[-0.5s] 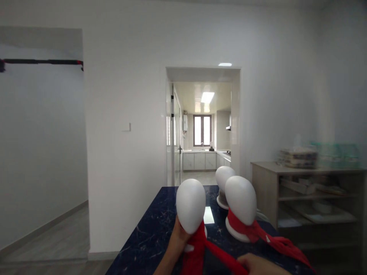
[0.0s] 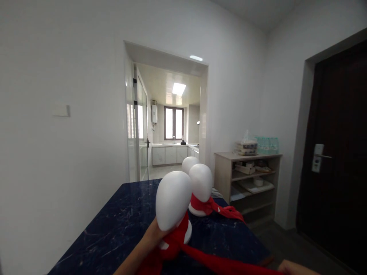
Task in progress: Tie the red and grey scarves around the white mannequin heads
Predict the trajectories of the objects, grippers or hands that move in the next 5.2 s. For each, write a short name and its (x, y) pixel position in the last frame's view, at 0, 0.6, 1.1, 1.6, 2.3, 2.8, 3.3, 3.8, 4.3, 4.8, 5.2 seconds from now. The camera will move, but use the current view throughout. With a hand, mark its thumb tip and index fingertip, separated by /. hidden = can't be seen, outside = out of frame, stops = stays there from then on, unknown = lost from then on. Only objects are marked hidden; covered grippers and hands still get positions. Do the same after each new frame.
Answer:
white mannequin head: (174, 206) (141, 196) (136, 195) (145, 192) (151, 192) (155, 193) stops
thick red scarf: (172, 248) (171, 236) (154, 234) (154, 240) (153, 243) (157, 237) (156, 239) (155, 238) (153, 238) (145, 238) (149, 229)
left hand: (174, 224)/(170, 210) (149, 208)/(137, 196) (147, 215)/(140, 208) (153, 215)/(143, 214) (155, 221)/(150, 208) (150, 221)/(148, 209) unknown

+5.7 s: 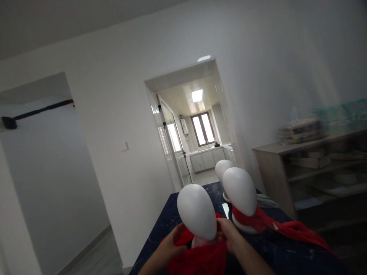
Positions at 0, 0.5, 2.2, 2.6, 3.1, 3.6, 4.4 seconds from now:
white mannequin head: (198, 216) (182, 213) (163, 197) stops
thick red scarf: (200, 256) (194, 256) (192, 233) (191, 226) (188, 242) (183, 239) (176, 234)
sheer light red scarf: (271, 225) (271, 225) (271, 225) (271, 225) (271, 225) (271, 225) (261, 219)
left hand: (188, 250)/(189, 224) (189, 227)/(185, 223) (176, 231)/(170, 221) (211, 241)/(202, 210) (195, 224)/(196, 230) unknown

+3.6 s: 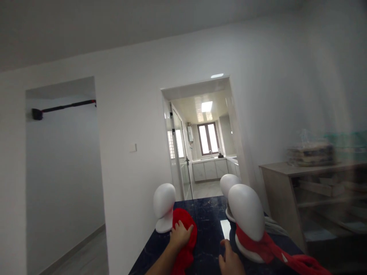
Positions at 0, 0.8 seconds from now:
thick red scarf: (184, 256) (176, 250)
sheer light red scarf: (272, 252) (268, 246)
right hand: (224, 257)/(219, 246) (276, 241)/(275, 230)

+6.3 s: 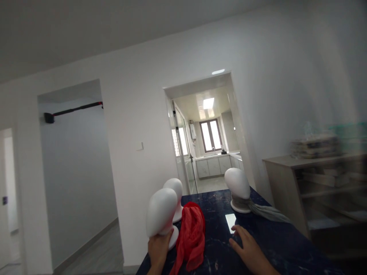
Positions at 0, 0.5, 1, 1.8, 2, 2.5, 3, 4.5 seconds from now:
white mannequin head: (238, 187) (238, 187) (238, 187) (237, 187) (236, 188) (216, 206) (224, 219) (224, 219)
grey scarf: (256, 209) (256, 209) (256, 209) (248, 204) (248, 205) (258, 228) (254, 244) (237, 248)
right hand: (231, 239)/(230, 230) (231, 239)/(230, 231) (235, 234)/(234, 232) (251, 206)/(252, 200) (249, 206)/(250, 202) (236, 222)/(235, 224) (231, 249)/(229, 245) (254, 221)/(256, 224)

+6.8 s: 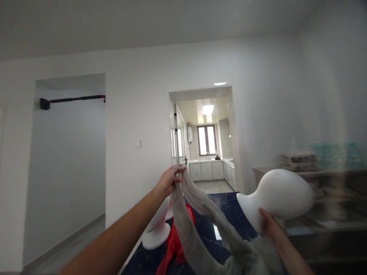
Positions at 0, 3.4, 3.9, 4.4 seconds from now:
white mannequin head: (279, 196) hidden (124, 239) (124, 239)
grey scarf: (212, 233) (185, 238) stops
right hand: (259, 209)/(256, 207) (255, 250)/(254, 238) (250, 248)/(250, 236) (244, 246)/(250, 237)

